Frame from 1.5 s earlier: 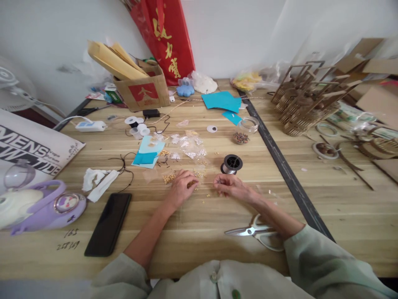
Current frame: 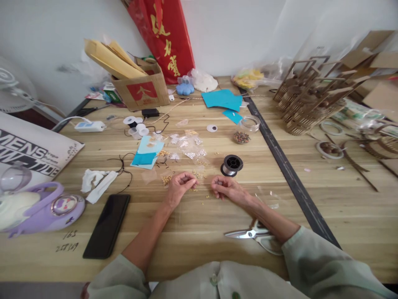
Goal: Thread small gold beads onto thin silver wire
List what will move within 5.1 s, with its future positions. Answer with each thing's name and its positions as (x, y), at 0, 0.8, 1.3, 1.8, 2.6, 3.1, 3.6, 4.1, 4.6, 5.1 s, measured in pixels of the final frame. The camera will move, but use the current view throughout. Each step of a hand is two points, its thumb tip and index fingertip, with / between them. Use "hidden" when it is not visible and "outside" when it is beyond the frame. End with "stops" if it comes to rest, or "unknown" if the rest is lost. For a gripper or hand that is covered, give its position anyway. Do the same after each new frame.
thin silver wire with gold beads: (197, 185) (207, 192) (208, 191) (208, 185) (209, 188) (208, 192) (208, 193) stops
left hand: (197, 180)/(195, 181) (210, 188)/(207, 190) (210, 191)/(208, 188) (207, 188)/(204, 189) (205, 192)/(209, 190) (208, 195)/(208, 193) stops
right hand: (211, 186)/(213, 189) (209, 190)/(209, 192) (210, 188)/(212, 190) (213, 184)/(215, 185) (214, 186)/(216, 188) (211, 194)/(212, 196) (210, 195)/(211, 197) stops

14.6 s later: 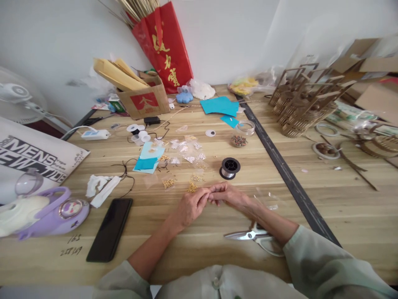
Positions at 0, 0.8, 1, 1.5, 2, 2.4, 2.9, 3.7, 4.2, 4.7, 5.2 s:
left hand: (208, 197)/(211, 197) (208, 197)/(212, 197) (208, 196)/(211, 197) (208, 194)/(208, 196) (206, 195)/(209, 197) (206, 195)/(208, 196) (206, 197)/(205, 197) (203, 198)/(203, 199) (204, 196)/(197, 200) (200, 194)/(199, 195) (201, 193)/(200, 192)
right hand: (209, 198)/(207, 199) (208, 200)/(207, 202) (209, 199)/(209, 201) (209, 198)/(208, 200) (208, 197)/(208, 200) (208, 196)/(208, 198) (210, 187)/(212, 190) (211, 185)/(212, 188) stops

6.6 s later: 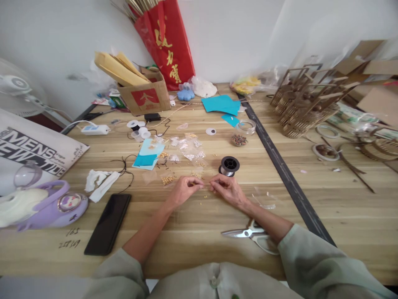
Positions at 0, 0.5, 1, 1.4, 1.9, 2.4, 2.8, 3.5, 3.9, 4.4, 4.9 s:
left hand: (204, 187)/(205, 187) (206, 184)/(207, 185) (206, 192)/(208, 194) (207, 193)/(208, 196) (207, 193)/(207, 196) (207, 193)/(208, 196) (205, 188)/(207, 190) (207, 190)/(209, 192) (209, 192)/(210, 194) (205, 190)/(206, 192) (204, 190)/(204, 192)

